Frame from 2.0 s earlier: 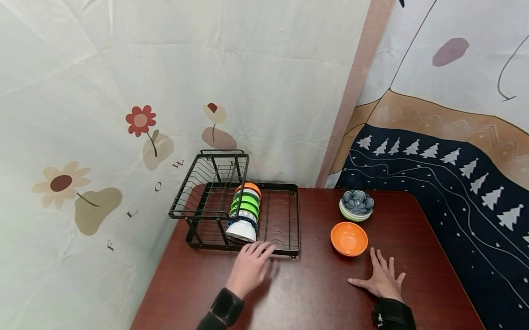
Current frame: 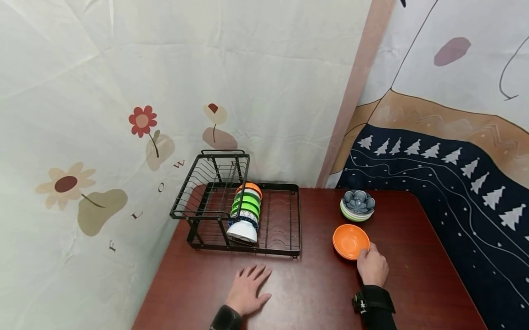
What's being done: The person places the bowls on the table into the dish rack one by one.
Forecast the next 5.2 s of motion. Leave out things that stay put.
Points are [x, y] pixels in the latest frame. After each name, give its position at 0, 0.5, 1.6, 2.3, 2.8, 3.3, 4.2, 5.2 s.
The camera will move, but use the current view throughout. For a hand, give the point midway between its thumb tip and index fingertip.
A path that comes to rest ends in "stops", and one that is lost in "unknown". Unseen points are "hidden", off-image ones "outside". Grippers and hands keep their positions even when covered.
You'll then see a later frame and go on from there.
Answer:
orange bowl: [351, 241] [355, 244] [317, 237] [303, 241] [288, 223] [282, 196] [278, 191] [283, 196]
left hand: [273, 284] [273, 284] [298, 238] [295, 240] [280, 218] [276, 194] [273, 184] [278, 193]
right hand: [373, 247] [379, 248] [337, 235] [321, 237] [359, 240] [363, 273] stops

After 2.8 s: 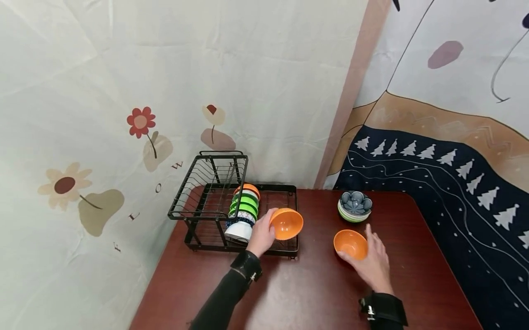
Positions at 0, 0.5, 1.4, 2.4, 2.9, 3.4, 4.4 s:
orange bowl: [286, 224] [280, 197] stops
left hand: [278, 219] [273, 195] [271, 185] [276, 193] [277, 196] [276, 196] [257, 245]
right hand: [356, 240] [360, 273] stops

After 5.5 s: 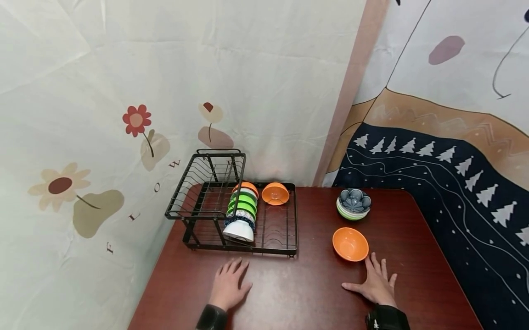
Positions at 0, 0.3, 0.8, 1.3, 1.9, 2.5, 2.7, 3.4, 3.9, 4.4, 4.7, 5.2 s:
orange bowl: [350, 244] [350, 244] [350, 246] [360, 237] [326, 237] [299, 246] [297, 246] [281, 226] [276, 206] [279, 196] [279, 196] [279, 201]
left hand: [250, 275] [250, 276] [250, 276] [250, 276] [273, 257] [288, 245] [285, 244] [270, 222] [267, 207] [269, 190] [270, 191] [271, 195]
right hand: [359, 271] [367, 255] [369, 250] [379, 243] [345, 239] [316, 243] [314, 241] [350, 264] [352, 272] [352, 273] unknown

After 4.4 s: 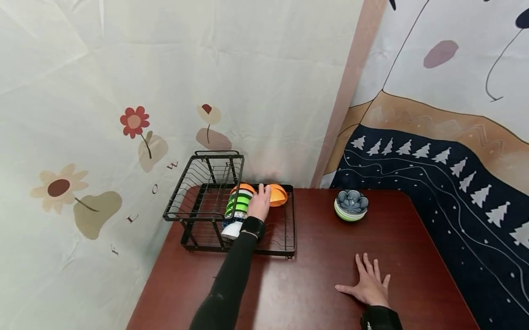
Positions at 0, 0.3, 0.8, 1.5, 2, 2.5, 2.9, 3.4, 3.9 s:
left hand: [267, 192] [268, 192] [269, 196] [270, 196] [274, 196] [261, 227] [245, 258] [242, 273] [242, 276]

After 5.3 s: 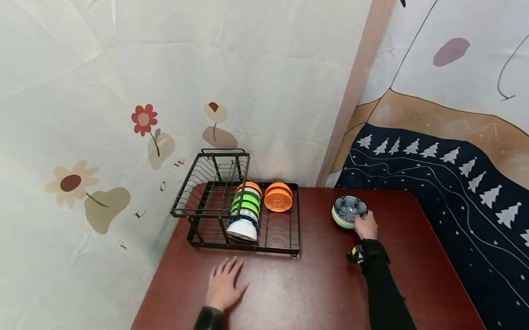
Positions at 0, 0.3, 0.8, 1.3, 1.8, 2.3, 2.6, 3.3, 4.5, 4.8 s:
blue flower-patterned bowl: [350, 208] [343, 218] [334, 230] [332, 235] [332, 235] [331, 235] [331, 235] [332, 235] [346, 223] [347, 224]
stack of white and green bowls: [345, 221] [338, 230] [330, 245] [328, 250] [329, 251] [337, 245] stops
right hand: [367, 215] [359, 221] [351, 234] [348, 238] [348, 238] [358, 235] [356, 235] [347, 234] [362, 222] [358, 224]

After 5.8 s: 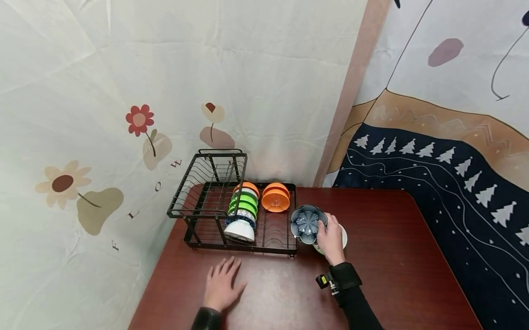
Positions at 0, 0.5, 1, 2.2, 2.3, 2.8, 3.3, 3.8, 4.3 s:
blue flower-patterned bowl: [308, 225] [303, 225] [300, 227] [287, 223] [286, 222] [284, 221] [280, 204] stops
left hand: [244, 275] [247, 269] [283, 226] [279, 221] [277, 219] [275, 217] [275, 202] stops
right hand: [324, 219] [318, 220] [314, 220] [340, 226] [344, 235] [350, 264] stops

